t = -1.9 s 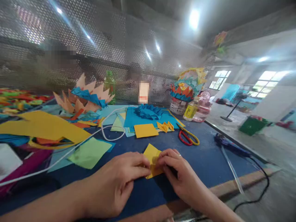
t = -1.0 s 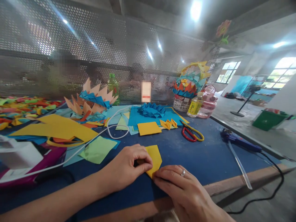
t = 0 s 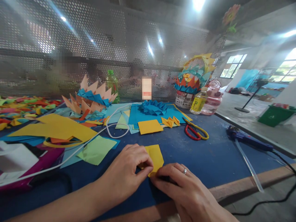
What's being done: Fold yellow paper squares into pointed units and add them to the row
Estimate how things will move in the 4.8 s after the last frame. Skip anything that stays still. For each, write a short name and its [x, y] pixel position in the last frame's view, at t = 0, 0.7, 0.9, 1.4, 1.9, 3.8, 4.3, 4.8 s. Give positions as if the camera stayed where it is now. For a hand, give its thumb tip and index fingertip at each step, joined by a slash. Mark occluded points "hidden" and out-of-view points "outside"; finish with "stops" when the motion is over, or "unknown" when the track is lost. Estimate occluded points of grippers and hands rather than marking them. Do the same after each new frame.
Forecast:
left hand: [160, 166]/[160, 171] [150, 161]/[152, 166] [145, 161]/[149, 161] [164, 199]/[160, 190] [148, 192]/[161, 190] unknown
right hand: [178, 188]/[159, 183] [175, 183]/[162, 184] [175, 184]/[162, 184] [185, 187]/[159, 186] [168, 163]/[167, 165] [166, 165]/[168, 158] [174, 156]/[169, 157] [174, 157]/[169, 152]

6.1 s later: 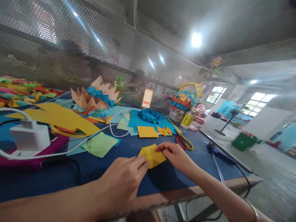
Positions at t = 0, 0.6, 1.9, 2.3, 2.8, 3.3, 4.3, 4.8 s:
yellow origami paper: [152, 156] [153, 160] [154, 161] [154, 162] [152, 163] [153, 162] [150, 162] [148, 163]
left hand: [163, 188]/[157, 173] [151, 172]/[161, 170] [156, 164]/[152, 172] [156, 163]/[153, 172] [155, 163]/[157, 166] [157, 165]/[160, 172] [156, 174]/[155, 180] unknown
right hand: [173, 150]/[165, 152] [170, 169]/[167, 175] [175, 182]/[166, 181] [174, 183]/[164, 174] [166, 181]/[160, 181] [167, 182]/[158, 182] [169, 180]/[160, 180] [173, 181]/[160, 179]

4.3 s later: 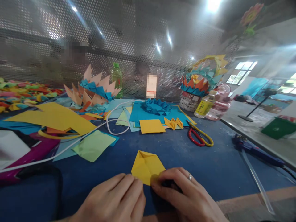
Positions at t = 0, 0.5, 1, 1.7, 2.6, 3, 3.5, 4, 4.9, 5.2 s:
yellow origami paper: [148, 168] [146, 167] [148, 169] [156, 170] [157, 170] [157, 169] [158, 166] [158, 166] [160, 168] [159, 168]
right hand: [174, 192]/[162, 190] [179, 193]/[162, 191] [185, 165]/[173, 166] [180, 181]/[173, 193] [175, 175]/[178, 183] [175, 177]/[179, 181] [178, 176]/[180, 181] [176, 178]/[181, 182] [186, 177]/[178, 166] [184, 175]/[178, 164]

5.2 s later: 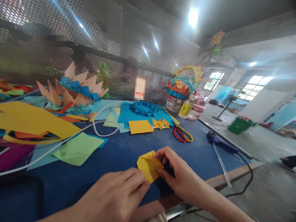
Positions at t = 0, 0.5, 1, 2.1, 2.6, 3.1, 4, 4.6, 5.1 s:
left hand: [153, 195]/[160, 191] [153, 195]/[159, 189] [152, 198]/[156, 197] [141, 196]/[160, 192] [132, 202]/[157, 199] [131, 204]/[149, 205] [155, 184]/[157, 188] [152, 190]/[160, 186] [153, 188]/[155, 191]
right hand: [172, 170]/[166, 161] [174, 171]/[166, 165] [172, 172]/[167, 161] [167, 176]/[161, 181] [164, 179]/[164, 180] [163, 173]/[166, 174] [165, 173]/[167, 173] [169, 170]/[170, 163] [176, 160]/[169, 160]

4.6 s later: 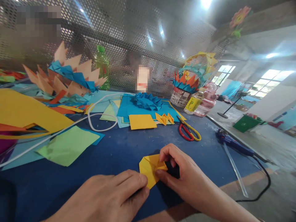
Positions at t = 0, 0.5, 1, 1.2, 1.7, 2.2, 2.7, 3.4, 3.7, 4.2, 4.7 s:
yellow origami paper: [151, 169] [152, 170] [151, 171] [152, 167] [150, 170] [148, 169] [146, 163] [144, 178] [144, 177] [145, 176] [147, 176]
left hand: [150, 200]/[160, 192] [152, 198]/[154, 197] [149, 212]/[158, 200] [151, 203]/[157, 198] [142, 204]/[158, 203] [141, 159]/[158, 162] [149, 172]/[154, 169] [157, 202]/[148, 207] [151, 189]/[159, 196] [154, 186]/[158, 198] [155, 175]/[156, 192]
right hand: [172, 171]/[173, 165] [179, 161]/[172, 161] [178, 154]/[175, 150] [160, 176]/[168, 147] [174, 163]/[168, 148] [172, 163]/[164, 149] [170, 169]/[167, 166] [167, 192]/[164, 195] [167, 188]/[164, 196] [167, 186]/[165, 193] [168, 183]/[168, 193]

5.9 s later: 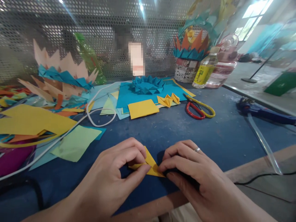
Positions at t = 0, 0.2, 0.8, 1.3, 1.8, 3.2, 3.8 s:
yellow origami paper: [149, 164] [149, 164] [146, 163] [142, 163] [142, 164] [143, 165] [140, 166]
left hand: [155, 160]/[155, 173] [155, 161]/[155, 174] [156, 160]/[154, 174] [151, 160]/[154, 158] [150, 163]/[154, 161] [141, 158]/[160, 152] [142, 159]/[160, 153]
right hand: [183, 168]/[170, 174] [193, 171]/[172, 182] [182, 174]/[165, 174] [173, 172]/[166, 177] [174, 174]/[167, 177] [176, 171]/[166, 175] [182, 183]/[169, 184]

